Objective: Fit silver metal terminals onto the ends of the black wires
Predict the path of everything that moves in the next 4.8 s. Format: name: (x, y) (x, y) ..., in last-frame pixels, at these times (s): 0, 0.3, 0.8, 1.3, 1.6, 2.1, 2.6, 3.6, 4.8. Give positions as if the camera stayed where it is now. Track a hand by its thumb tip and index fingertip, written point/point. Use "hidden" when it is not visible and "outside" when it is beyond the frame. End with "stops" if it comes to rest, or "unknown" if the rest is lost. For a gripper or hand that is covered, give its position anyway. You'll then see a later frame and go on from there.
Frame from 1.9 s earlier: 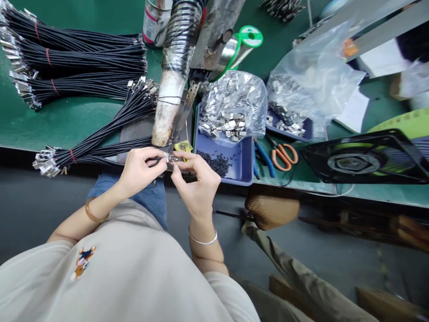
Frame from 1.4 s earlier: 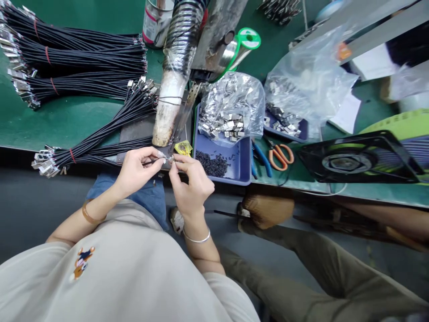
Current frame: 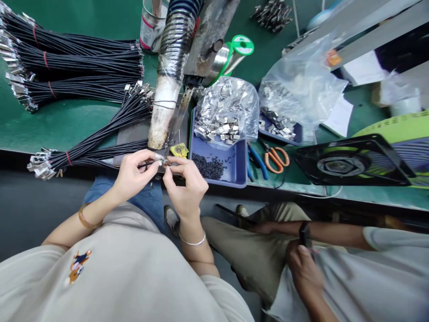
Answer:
black wire: (145, 165) (144, 167) (144, 170) (140, 173) (141, 172) (149, 173) (143, 168) (142, 170) (147, 164)
silver metal terminal: (166, 163) (166, 165) (163, 170) (165, 172) (167, 175) (165, 167) (164, 166) (166, 170) (167, 162)
left hand: (159, 163)/(161, 164) (155, 167)/(156, 170) (156, 172)/(155, 177) (155, 174)/(152, 177) (156, 174)/(154, 180) (155, 173)/(154, 178) (157, 170)/(154, 172) (157, 172)/(159, 174) (160, 161)/(161, 165)
right hand: (168, 169)/(165, 175) (169, 169)/(167, 174) (166, 174)/(162, 171) (175, 168)/(173, 172) (213, 159)/(208, 164) (210, 153)/(213, 155) (169, 171)/(170, 171) (168, 167)/(169, 165) (171, 166)/(173, 172)

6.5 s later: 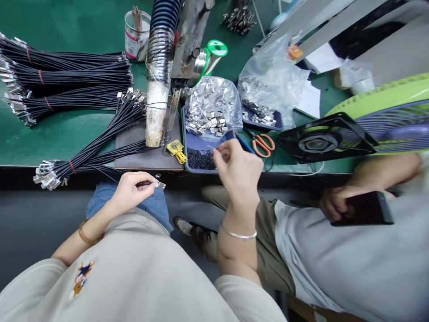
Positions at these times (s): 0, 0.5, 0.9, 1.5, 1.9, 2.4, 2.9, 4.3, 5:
black wire: hidden hidden (148, 188) (144, 165) (145, 166) (146, 168) (144, 166) (144, 165) (146, 161)
silver metal terminal: hidden (210, 129) (204, 144) (198, 164) (164, 165) (164, 166) (174, 159) (169, 162) (165, 157)
left hand: (154, 184)/(159, 188) (145, 152)/(145, 157) (156, 187)/(156, 193) (162, 167)/(159, 166) (166, 169)/(159, 172) (167, 174)/(158, 180) (165, 170)/(163, 171) (164, 167)/(162, 168) (163, 159)/(162, 161)
right hand: (213, 149)/(215, 151) (209, 135)/(209, 136) (204, 146)/(209, 147) (198, 157)/(205, 164) (167, 167)/(164, 169) (164, 169)/(162, 171) (179, 165)/(177, 168) (171, 173)/(171, 175) (168, 165)/(166, 172)

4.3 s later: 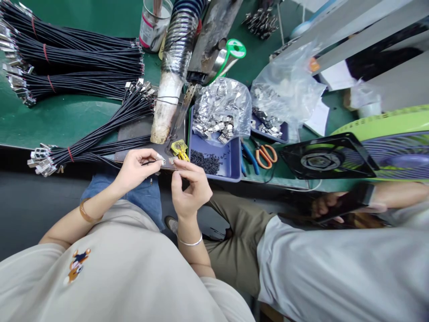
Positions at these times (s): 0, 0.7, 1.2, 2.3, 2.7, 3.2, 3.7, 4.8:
left hand: (166, 165)/(164, 165) (165, 156)/(164, 158) (166, 155)/(165, 157) (165, 156)/(166, 157) (165, 157)/(165, 159) (165, 156)/(166, 159) (165, 158)/(166, 160) (165, 160)/(164, 160)
right hand: (173, 172)/(173, 174) (170, 163)/(167, 170) (169, 162)/(165, 169) (170, 159)/(169, 164) (171, 164)/(167, 168) (170, 159)/(168, 164) (171, 161)/(169, 167) (171, 163)/(170, 168)

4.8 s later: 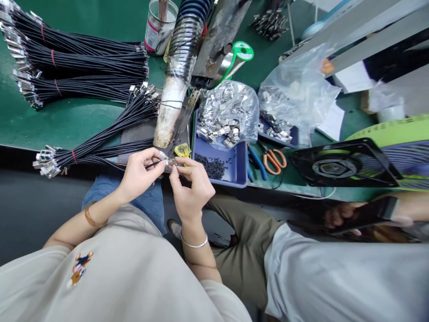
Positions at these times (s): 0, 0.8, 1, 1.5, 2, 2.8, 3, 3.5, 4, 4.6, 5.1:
black wire: (151, 163) (152, 163) (152, 163) (153, 173) (145, 167) (151, 169) (151, 170) (151, 173) (148, 167) (150, 166) (152, 163)
silver metal terminal: (172, 161) (171, 160) (171, 160) (171, 167) (171, 173) (171, 167) (170, 168) (171, 170) (171, 167) (171, 167) (173, 162)
left hand: (168, 164)/(166, 164) (168, 161)/(168, 161) (169, 162)/(167, 162) (164, 171)/(163, 179) (166, 175)/(159, 178) (163, 170)/(159, 172) (164, 171)/(159, 173) (165, 174)/(163, 179) (169, 173)/(166, 170) (168, 168)/(163, 167) (166, 163)/(164, 163)
right hand: (174, 167)/(172, 172) (172, 165)/(168, 171) (173, 165)/(169, 171) (170, 169)/(170, 175) (211, 154)/(214, 161) (175, 167)/(169, 173) (174, 167)/(169, 173) (174, 165)/(172, 173) (175, 170)/(171, 169) (172, 169)/(176, 176) (174, 167)/(177, 173)

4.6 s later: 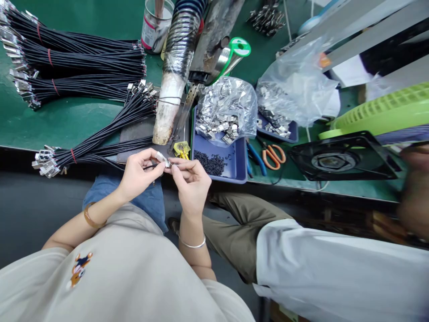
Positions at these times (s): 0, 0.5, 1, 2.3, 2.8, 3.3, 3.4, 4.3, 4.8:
black wire: (149, 164) (151, 161) (152, 158) (153, 160) (152, 180) hidden hidden hidden hidden
black wire: hidden hidden hidden hidden hidden hidden hidden (145, 170) (148, 161)
silver metal terminal: (170, 164) (173, 159) (174, 156) (172, 158) (169, 185) hidden hidden hidden hidden
silver metal terminal: hidden hidden hidden hidden hidden (210, 133) (209, 140) (218, 151) (169, 160)
left hand: (167, 165)/(163, 165) (165, 160)/(164, 160) (163, 157)/(165, 157) (164, 159)/(164, 159) (162, 184)/(165, 187) (147, 146)/(150, 145) (146, 144)/(149, 144) (155, 170)/(160, 173) (171, 166)/(164, 168)
right hand: (172, 166)/(175, 172) (173, 164)/(176, 170) (174, 159)/(177, 165) (174, 161)/(176, 167) (214, 175)/(217, 173) (211, 140)/(213, 141) (210, 144)/(213, 145) (219, 154)/(224, 156) (171, 165)/(168, 167)

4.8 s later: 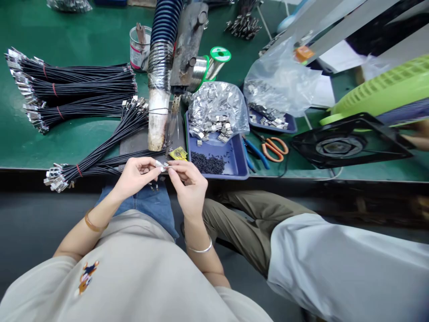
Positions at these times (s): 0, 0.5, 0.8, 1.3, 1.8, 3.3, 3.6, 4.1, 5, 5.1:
left hand: (168, 171)/(162, 173) (169, 174)/(159, 182) (166, 173)/(162, 176) (162, 168)/(161, 172) (163, 160)/(165, 165) (162, 164)/(165, 168) (164, 165)/(166, 169) (163, 161)/(164, 167) (165, 165)/(165, 168) (165, 164)/(165, 167)

